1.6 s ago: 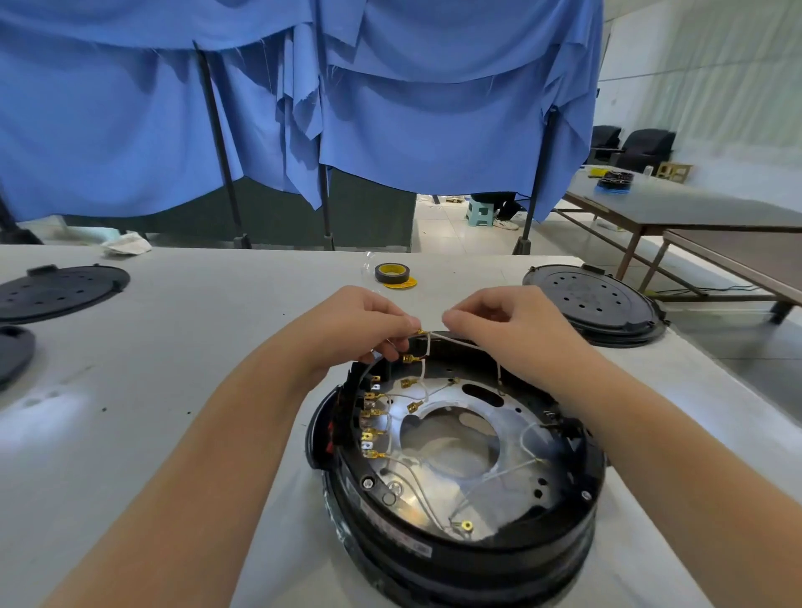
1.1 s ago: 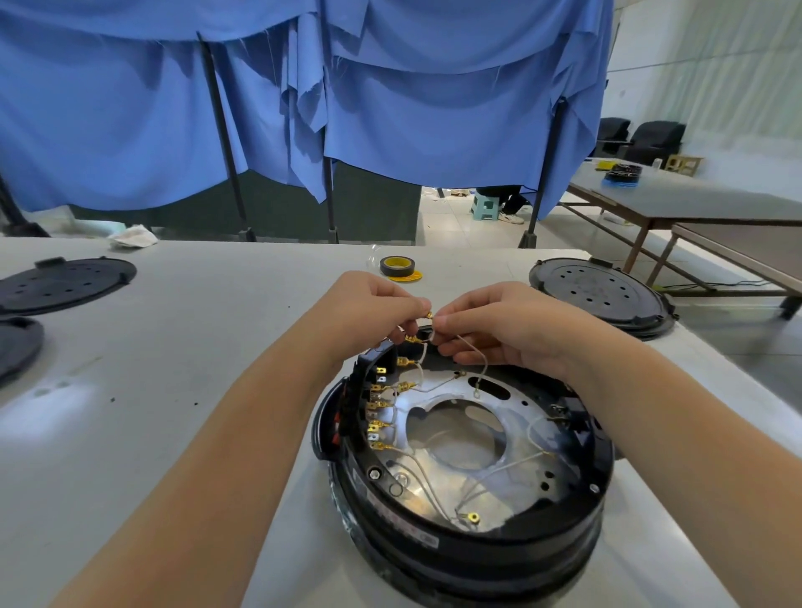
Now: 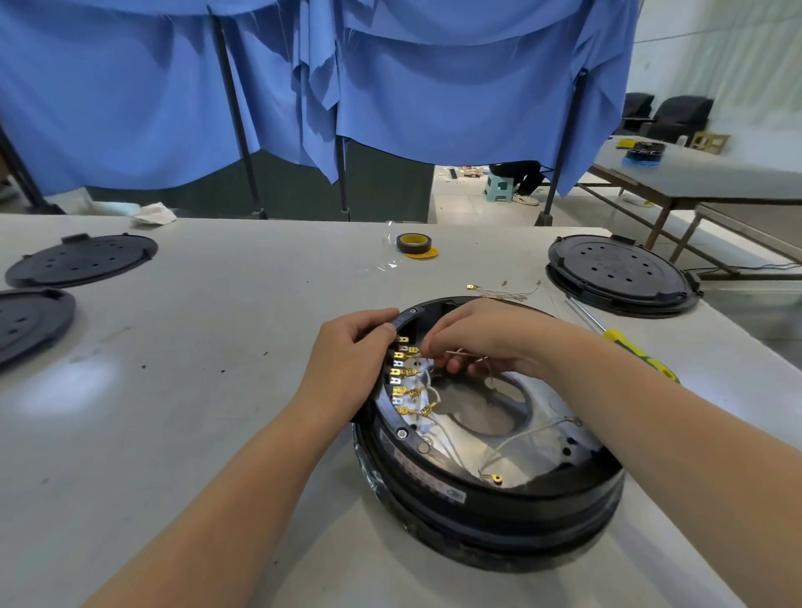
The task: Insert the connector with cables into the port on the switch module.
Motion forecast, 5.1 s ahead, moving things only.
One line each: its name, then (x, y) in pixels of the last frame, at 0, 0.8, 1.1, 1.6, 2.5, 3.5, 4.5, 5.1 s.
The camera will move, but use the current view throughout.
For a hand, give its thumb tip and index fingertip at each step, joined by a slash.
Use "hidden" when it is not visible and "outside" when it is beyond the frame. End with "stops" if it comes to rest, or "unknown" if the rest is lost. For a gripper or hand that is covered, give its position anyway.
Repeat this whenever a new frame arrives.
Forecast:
white wire with brass terminals: (459, 353) (453, 355) (427, 373) hidden hidden hidden hidden hidden
left hand: (387, 324)/(397, 306) (385, 323)/(396, 306) (386, 323)/(397, 306) (385, 325)/(398, 306) (384, 323)/(396, 304) (390, 326)/(393, 328) stops
right hand: (423, 351)/(420, 359) (415, 351)/(414, 354) (402, 346)/(412, 355) (410, 363)/(408, 367) (406, 367)/(407, 370) (405, 372)/(410, 359) (408, 378)/(409, 385) (407, 379)/(410, 390)

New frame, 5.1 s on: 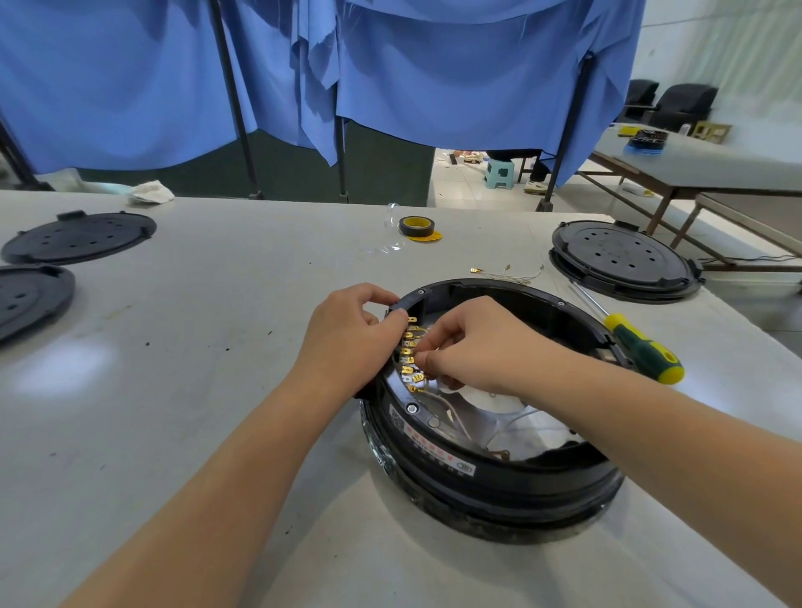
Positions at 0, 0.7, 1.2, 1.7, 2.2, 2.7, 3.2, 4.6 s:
right hand: (414, 359)/(418, 368) (409, 358)/(412, 352) (405, 385)/(414, 381) (401, 389)/(417, 382) (401, 388)/(421, 384) (398, 381)/(419, 381) (397, 383)/(423, 385) (407, 380)/(415, 379)

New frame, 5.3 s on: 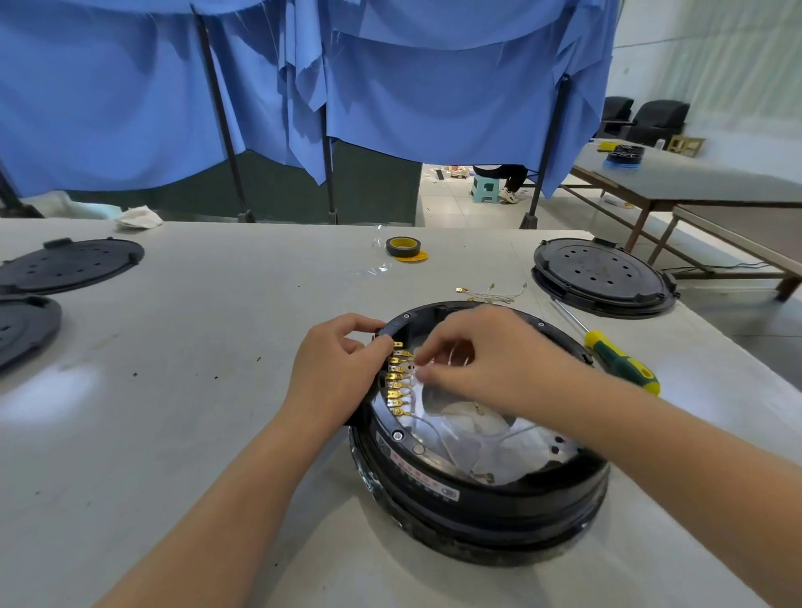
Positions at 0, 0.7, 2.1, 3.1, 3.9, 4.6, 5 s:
white wire with brass terminals: (434, 365) (416, 371) (416, 369) hidden hidden (442, 362) (442, 362)
right hand: (412, 372)/(414, 374) (400, 355)/(403, 356) (402, 350)/(400, 356) (395, 369)/(395, 372) (392, 370)/(394, 372) (444, 295)/(437, 295) (498, 295)/(489, 290)

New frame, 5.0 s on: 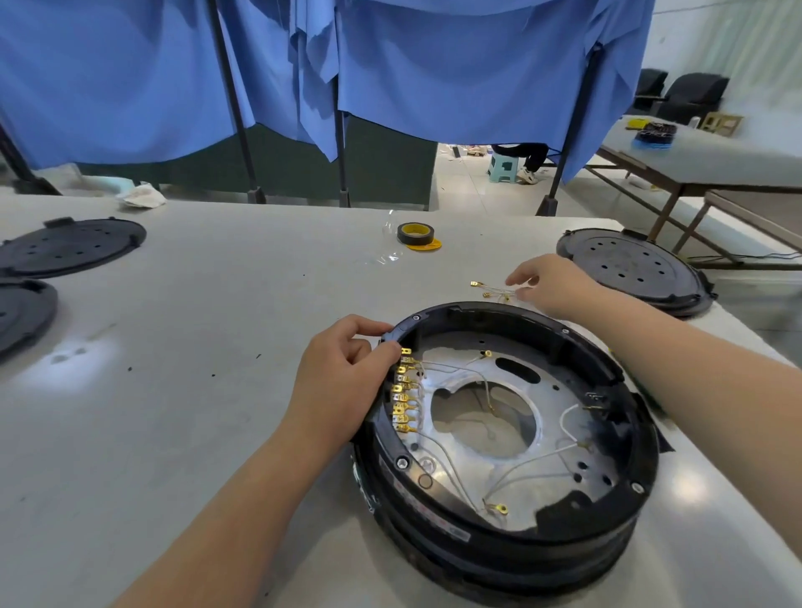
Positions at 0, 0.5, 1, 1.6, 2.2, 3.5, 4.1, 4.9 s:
white wire with brass terminals: (505, 292) (507, 294) (529, 250) (469, 395) (468, 387) (420, 387) (416, 383) (420, 377)
left hand: (392, 342)/(396, 339) (391, 344)/(395, 339) (390, 343)/(395, 339) (397, 341)/(397, 336) (398, 342)/(396, 337) (397, 338)/(397, 335) (397, 339)/(397, 334) (395, 340)/(374, 358)
right hand: (516, 292)/(506, 285) (507, 300)/(508, 302) (512, 248)/(504, 246) (428, 348)/(429, 358) (418, 331)/(421, 342) (413, 349)/(413, 355) (409, 349)/(404, 350) (416, 350)/(406, 351)

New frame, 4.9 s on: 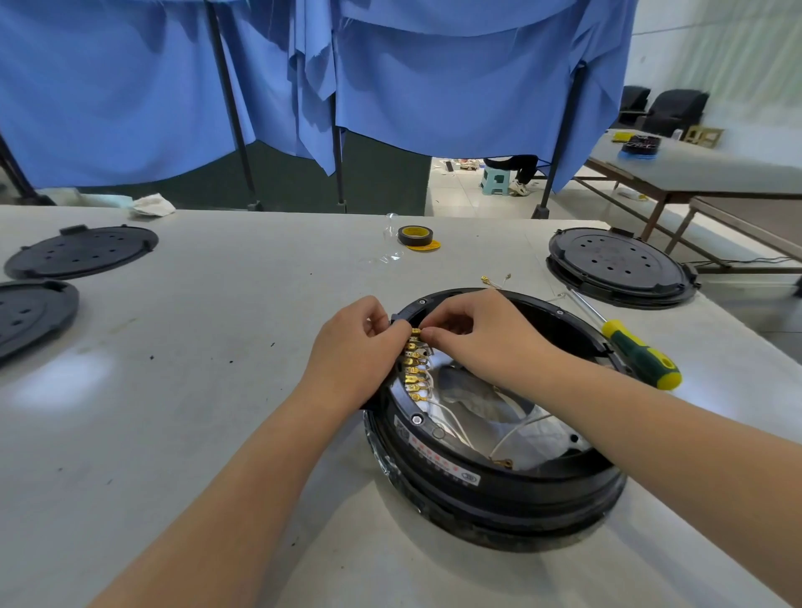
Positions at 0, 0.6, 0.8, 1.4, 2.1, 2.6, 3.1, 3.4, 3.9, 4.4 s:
white wire with brass terminals: (430, 341) (429, 340) (444, 343) (464, 327) (464, 327) (464, 327) (464, 327) (464, 327) hidden hidden
white wire with brass terminals: (513, 292) (513, 292) (513, 292) (513, 292) (518, 289) (511, 264) (492, 266) (466, 326) (451, 365) (460, 345)
left hand: (403, 322)/(384, 337) (402, 319)/(384, 336) (401, 320)/(381, 338) (398, 327)/(382, 339) (399, 325)/(381, 339) (398, 325)/(380, 340) (398, 326)/(380, 341) (401, 325)/(382, 339) (402, 326)/(383, 338) (445, 334)/(432, 336)
right hand: (422, 330)/(413, 331) (419, 329)/(411, 329) (423, 322)/(420, 316) (525, 294)/(518, 291) (511, 295)/(508, 299) (525, 256)/(511, 265) (485, 269)/(475, 273) (455, 322)/(444, 326) (436, 355)/(421, 336) (437, 327)/(435, 314)

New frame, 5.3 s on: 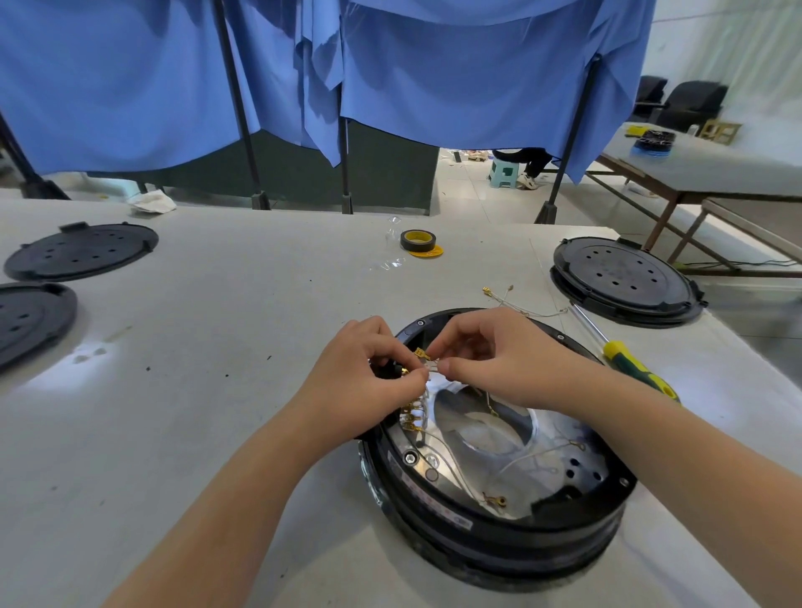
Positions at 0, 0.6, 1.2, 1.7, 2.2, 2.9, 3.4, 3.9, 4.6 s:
white wire with brass terminals: (449, 375) (454, 380) (436, 370) (429, 378) stops
left hand: (425, 372)/(428, 378) (438, 366)/(437, 364) (394, 340)/(396, 340) (396, 338)/(399, 338) (395, 337)/(399, 335) stops
right hand: (434, 365)/(424, 359) (435, 364)/(428, 358) (437, 368)/(423, 367) (430, 371)/(414, 377) stops

